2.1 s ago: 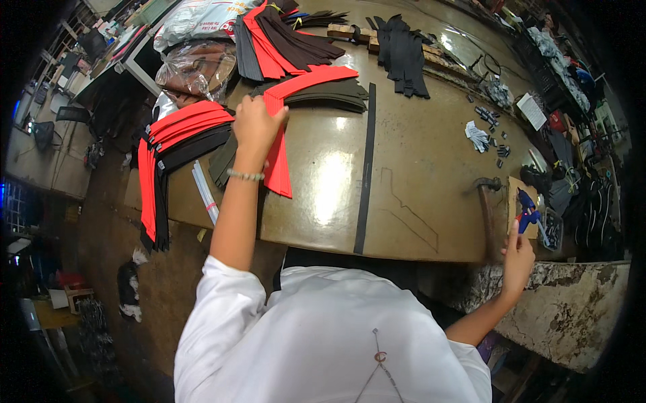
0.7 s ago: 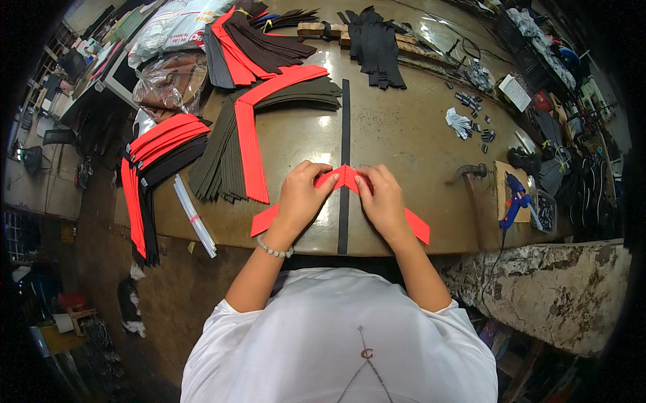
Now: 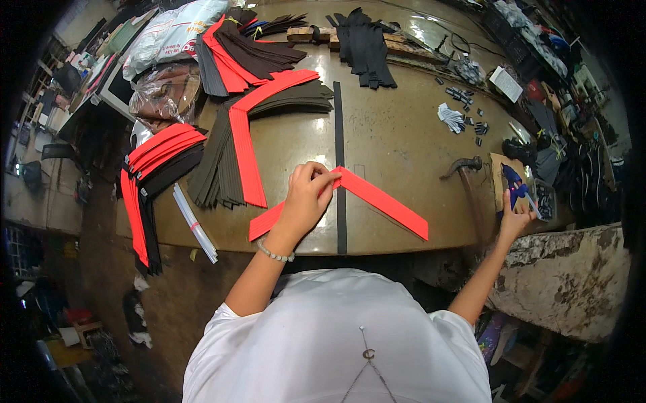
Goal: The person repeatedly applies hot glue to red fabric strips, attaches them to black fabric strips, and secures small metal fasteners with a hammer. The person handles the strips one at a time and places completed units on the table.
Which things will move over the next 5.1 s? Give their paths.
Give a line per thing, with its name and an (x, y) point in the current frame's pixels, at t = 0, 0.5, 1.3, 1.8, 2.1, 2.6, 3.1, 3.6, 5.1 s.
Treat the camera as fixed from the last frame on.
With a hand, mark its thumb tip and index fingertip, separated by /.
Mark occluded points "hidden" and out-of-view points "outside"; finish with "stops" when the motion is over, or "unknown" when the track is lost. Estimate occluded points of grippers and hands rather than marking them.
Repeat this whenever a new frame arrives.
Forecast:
red V-shaped fabric strip: (341, 176) (340, 176) (339, 175) (337, 177) (336, 177) (343, 186) (345, 194) stops
narrow black fabric strip: (340, 161) (340, 161) (340, 161) (340, 161) (340, 161) (340, 161) (340, 161) (340, 161) (342, 177)
blue hot glue gun: (516, 187) (382, 156) (382, 202) (520, 195) stops
small dark label: hidden hidden hidden hidden (479, 137) (410, 169) (348, 201) stops
left hand: (331, 185)/(335, 174) (332, 183)/(330, 174) (331, 180)/(329, 172) (327, 184)/(326, 174) (326, 184)/(326, 175) (333, 194)/(331, 185) (330, 232)/(337, 216) (337, 226)/(339, 205) (343, 201)/(341, 183)
right hand: (512, 188)/(522, 201) (378, 169)/(390, 153) (384, 209)/(394, 192) (515, 197)/(516, 211) (478, 139)/(483, 143) (419, 168)/(416, 165) (352, 201)/(354, 194) (350, 196)/(356, 192) (370, 210)/(357, 200)

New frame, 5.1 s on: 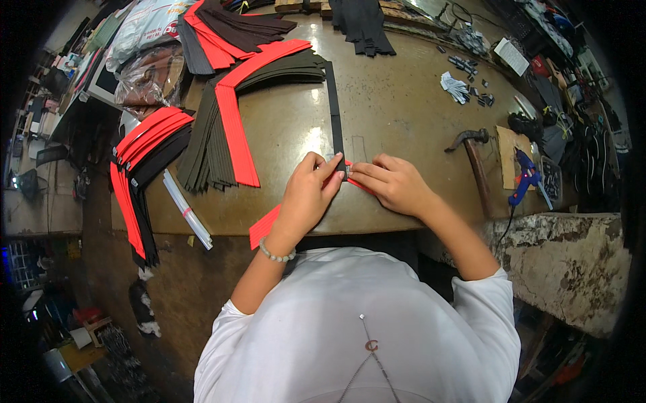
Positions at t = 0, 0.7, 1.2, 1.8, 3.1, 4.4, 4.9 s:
red V-shaped fabric strip: (340, 171) (342, 172) (341, 172) (335, 143) (339, 176) (340, 161) (343, 153)
narrow black fabric strip: (339, 151) (340, 153) (340, 153) (342, 120) (338, 158) (346, 177) (348, 174)
blue hot glue gun: (527, 174) (527, 174) (527, 174) (527, 174) (527, 174) (528, 163) (433, 134)
claw hammer with wooden handle: (476, 163) (414, 173) (400, 154) (463, 144) stops
left hand: (341, 176)/(339, 157) (311, 186)/(310, 182) (328, 186)/(319, 174) (346, 175)/(347, 174) (333, 175)/(327, 168) (329, 182)/(337, 156) (338, 160)/(332, 153)
right hand: (370, 185)/(357, 174) (412, 181)/(416, 183) (400, 164)/(412, 170) (332, 147)/(332, 149) (348, 151)/(347, 139) (521, 161)/(526, 164) (433, 144)/(438, 129)

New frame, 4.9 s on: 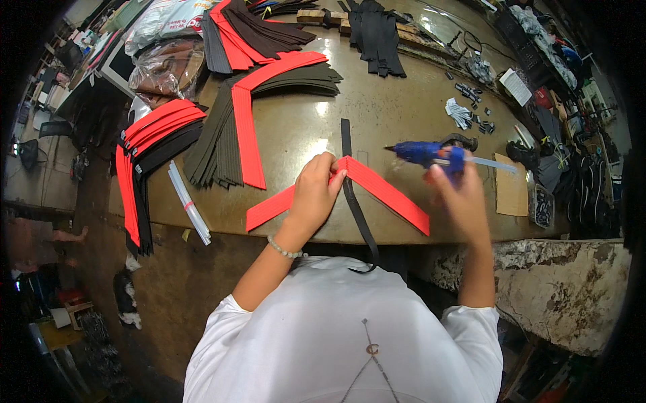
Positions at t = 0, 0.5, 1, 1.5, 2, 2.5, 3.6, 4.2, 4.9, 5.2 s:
blue hot glue gun: (434, 155) (384, 143) (388, 173) (527, 185) (525, 200) stops
small light grey label: hidden hidden hidden hidden hidden (470, 99) (345, 208) (341, 209) (352, 201) (351, 196)
small dark label: hidden hidden hidden hidden hidden hidden (310, 184) (249, 169) (317, 204) (316, 203)
left hand: (341, 172)/(337, 165) (333, 173)/(331, 165) (336, 171)/(333, 165) (335, 180)/(335, 175) (327, 192)/(333, 182) (331, 190)/(334, 181) (327, 181)/(320, 182) (248, 158)/(250, 154) (341, 201)/(343, 196) (342, 200)/(342, 192)
right hand: (433, 165)/(440, 151) (381, 153)/(396, 140) (385, 185)/(401, 161) (521, 178)/(521, 185) (460, 115)/(457, 104) (469, 109)/(468, 100) (355, 222)/(357, 210) (362, 217)/(359, 206) (355, 199)/(348, 190) (355, 199)/(352, 191)

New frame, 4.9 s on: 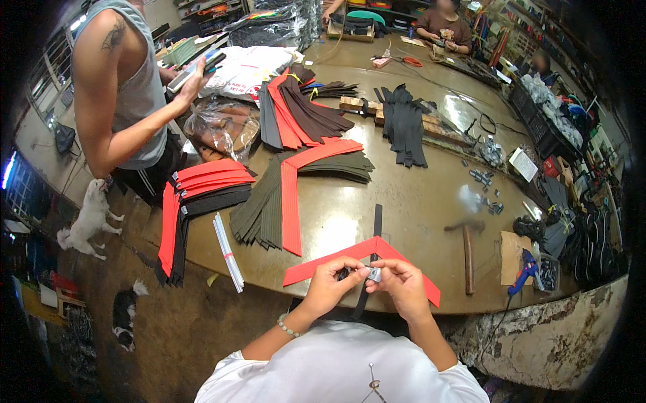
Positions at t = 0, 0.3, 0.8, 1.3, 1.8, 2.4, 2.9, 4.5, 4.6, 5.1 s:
narrow black fabric strip: (374, 258) (374, 258) (374, 258) (374, 258) (374, 258) (374, 258) (374, 258) (381, 219) stops
small light grey label: (373, 273) (372, 269) (374, 270) (370, 270) (369, 266) (373, 258) (369, 248) hidden hidden (367, 252)
small dark label: (343, 273) (342, 273) (344, 272) (341, 271) (337, 271) (347, 264) (353, 250) hidden hidden hidden
left hand: (364, 272)/(365, 269) (365, 272)/(365, 266) (368, 272)/(369, 266) (366, 271)/(366, 267) (361, 266)/(359, 262) (366, 258)/(360, 257) (365, 247)/(359, 241) (375, 258)/(375, 244) (374, 257)/(375, 243) (366, 256)/(367, 244)
right hand: (376, 271)/(370, 264) (376, 272)/(374, 265) (377, 271)/(375, 264) (375, 271)/(371, 263) (376, 266)/(367, 262) (376, 257)/(376, 257) (373, 244)/(378, 243) (390, 199)/(389, 192) (402, 222)/(400, 204) (385, 270)/(376, 250)

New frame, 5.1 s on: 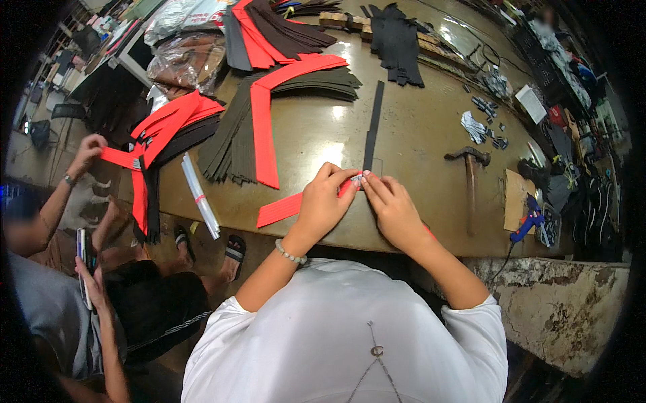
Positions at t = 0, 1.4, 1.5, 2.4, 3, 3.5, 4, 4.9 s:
red V-shaped fabric strip: (363, 180) (364, 179) (366, 178) (372, 186) (354, 174) (145, 166) (348, 171) (437, 147)
narrow black fabric strip: (371, 139) (362, 141) (369, 140) (387, 151) (375, 152) (349, 139) (321, 126) (461, 116)
claw hammer with wooden handle: (471, 181) (433, 187) (462, 187) (465, 187) (468, 186) (468, 186) (467, 194) (467, 194)
small light grey label: (356, 180) (358, 177) (359, 176) hidden hidden (146, 164) (197, 155) (418, 148)
red V-shaped strip with black strap: (137, 162) (137, 162) (137, 162) (137, 162) (137, 162) (137, 162) (137, 162) (110, 163)
left hand: (355, 185)/(356, 171) (342, 172)/(349, 161) (346, 175)/(352, 166) (364, 185)/(363, 174) (350, 172)/(346, 165) (141, 162)/(139, 164) (322, 163)/(318, 153) (114, 170)/(116, 158)
right hand: (378, 201)/(367, 179) (429, 194)/(435, 198) (458, 192)/(462, 192) (464, 195)/(475, 191) (465, 194)/(476, 189) (465, 195)/(476, 189) (379, 191)/(368, 170) (420, 166)/(419, 154)

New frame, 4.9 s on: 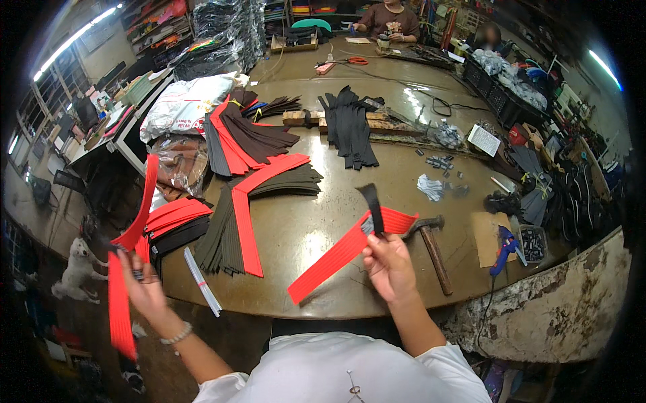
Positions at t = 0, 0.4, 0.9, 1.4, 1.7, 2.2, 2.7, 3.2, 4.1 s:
red V-shaped fabric strip: (376, 224) (316, 250) (360, 219) (359, 231) (158, 159) (140, 236) stops
narrow black fabric strip: (372, 201) (312, 226) (358, 200) (353, 212) (214, 176) hidden hidden hidden hidden
small light grey label: (367, 227) (306, 253) (350, 220) (350, 234) (151, 162) hidden hidden hidden hidden
red V-shaped strip with black strap: (121, 249) (294, 247) (340, 215) (340, 227) (152, 170) (138, 241) stops
narrow black fabric strip: hidden hidden hidden hidden hidden hidden hidden (339, 149) (343, 230)
left hand: (124, 255)/(125, 245) (295, 260)/(301, 255) (339, 332)/(346, 309) (339, 256)/(330, 229) (165, 200)/(151, 192) (139, 253)/(133, 254) (194, 186)/(193, 180) (345, 149)/(337, 152) (325, 292)/(323, 294)
right hand: (371, 241)/(370, 231) (311, 264)/(305, 255) (349, 233)/(354, 218) (352, 247)/(356, 232) (361, 256)/(361, 251) (351, 271)/(351, 266) (414, 264)/(419, 263) (403, 267)/(406, 270) (339, 216)/(338, 225)

